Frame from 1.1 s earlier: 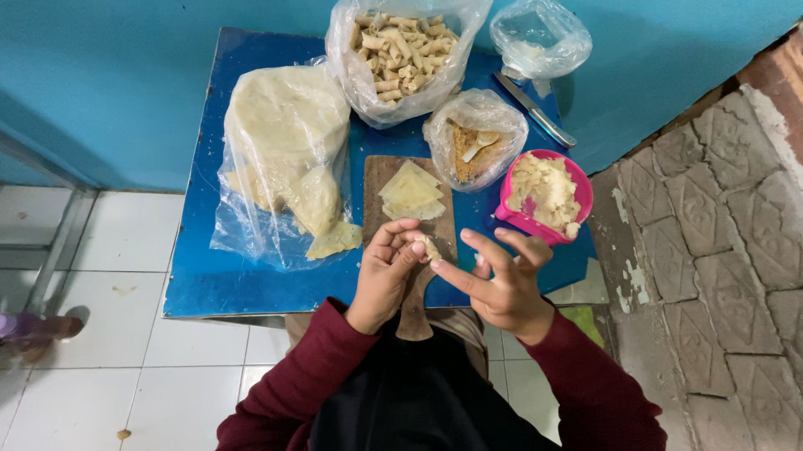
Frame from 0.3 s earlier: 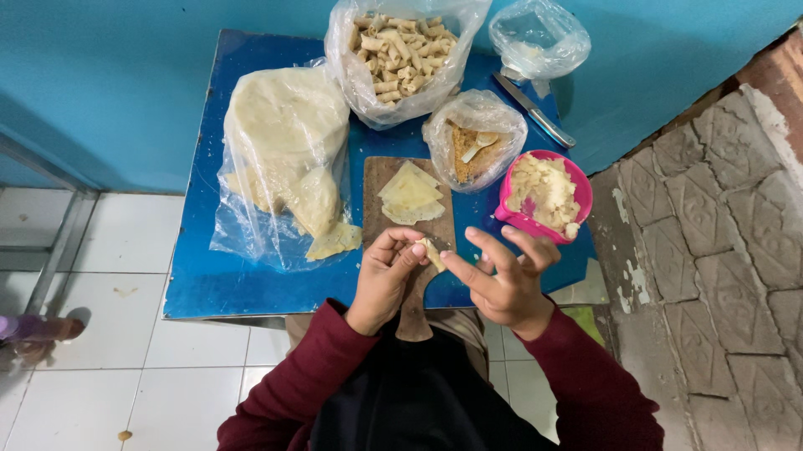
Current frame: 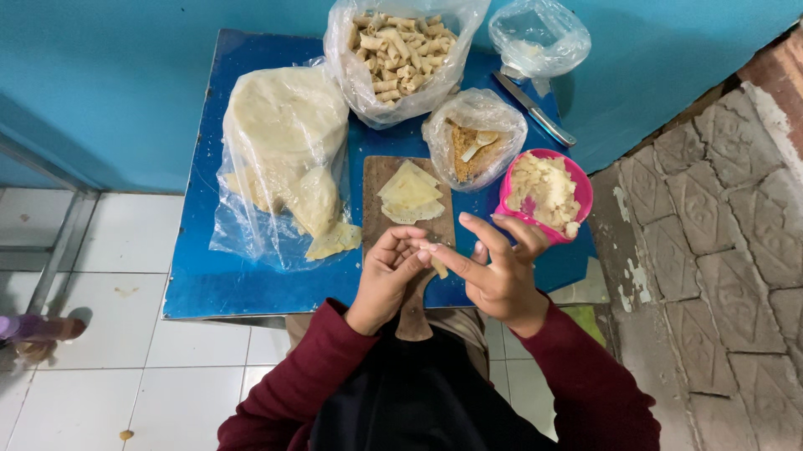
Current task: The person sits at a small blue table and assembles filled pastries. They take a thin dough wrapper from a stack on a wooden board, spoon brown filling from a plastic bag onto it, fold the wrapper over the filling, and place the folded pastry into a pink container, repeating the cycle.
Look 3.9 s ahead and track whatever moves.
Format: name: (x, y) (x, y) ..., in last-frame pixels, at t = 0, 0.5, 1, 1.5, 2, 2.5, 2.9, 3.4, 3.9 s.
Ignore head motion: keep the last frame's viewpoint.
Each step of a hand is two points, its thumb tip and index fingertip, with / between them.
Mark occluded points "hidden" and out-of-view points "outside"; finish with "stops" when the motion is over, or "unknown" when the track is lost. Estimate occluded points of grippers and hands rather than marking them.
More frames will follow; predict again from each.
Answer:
small rolled pastry: (435, 262) (436, 262) (431, 251) (433, 258) (419, 246) hidden hidden hidden hidden
thin triangular dough wrapper: (410, 189) (410, 189) (410, 189) (410, 189) (410, 189) (410, 189) (410, 189) (417, 188) (443, 184)
small white spoon: (481, 143) (481, 143) (481, 143) (481, 143) (481, 143) (481, 143) (481, 143) (492, 132) (502, 123)
left hand: (424, 254)/(422, 234) (423, 254)/(423, 231) (421, 252)/(421, 229) (417, 251)/(417, 227) (408, 238)/(411, 218) (398, 77)/(410, 62) (392, 184)/(386, 165) (395, 195)/(391, 191) (436, 174)/(423, 164)
right hand: (482, 245)/(432, 245) (483, 251)/(434, 252) (485, 254)/(434, 256) (485, 255)/(441, 261) (485, 261)/(452, 260) (489, 264)/(470, 246) (499, 182)/(497, 173) (469, 162)/(461, 162) (493, 126)/(492, 121)

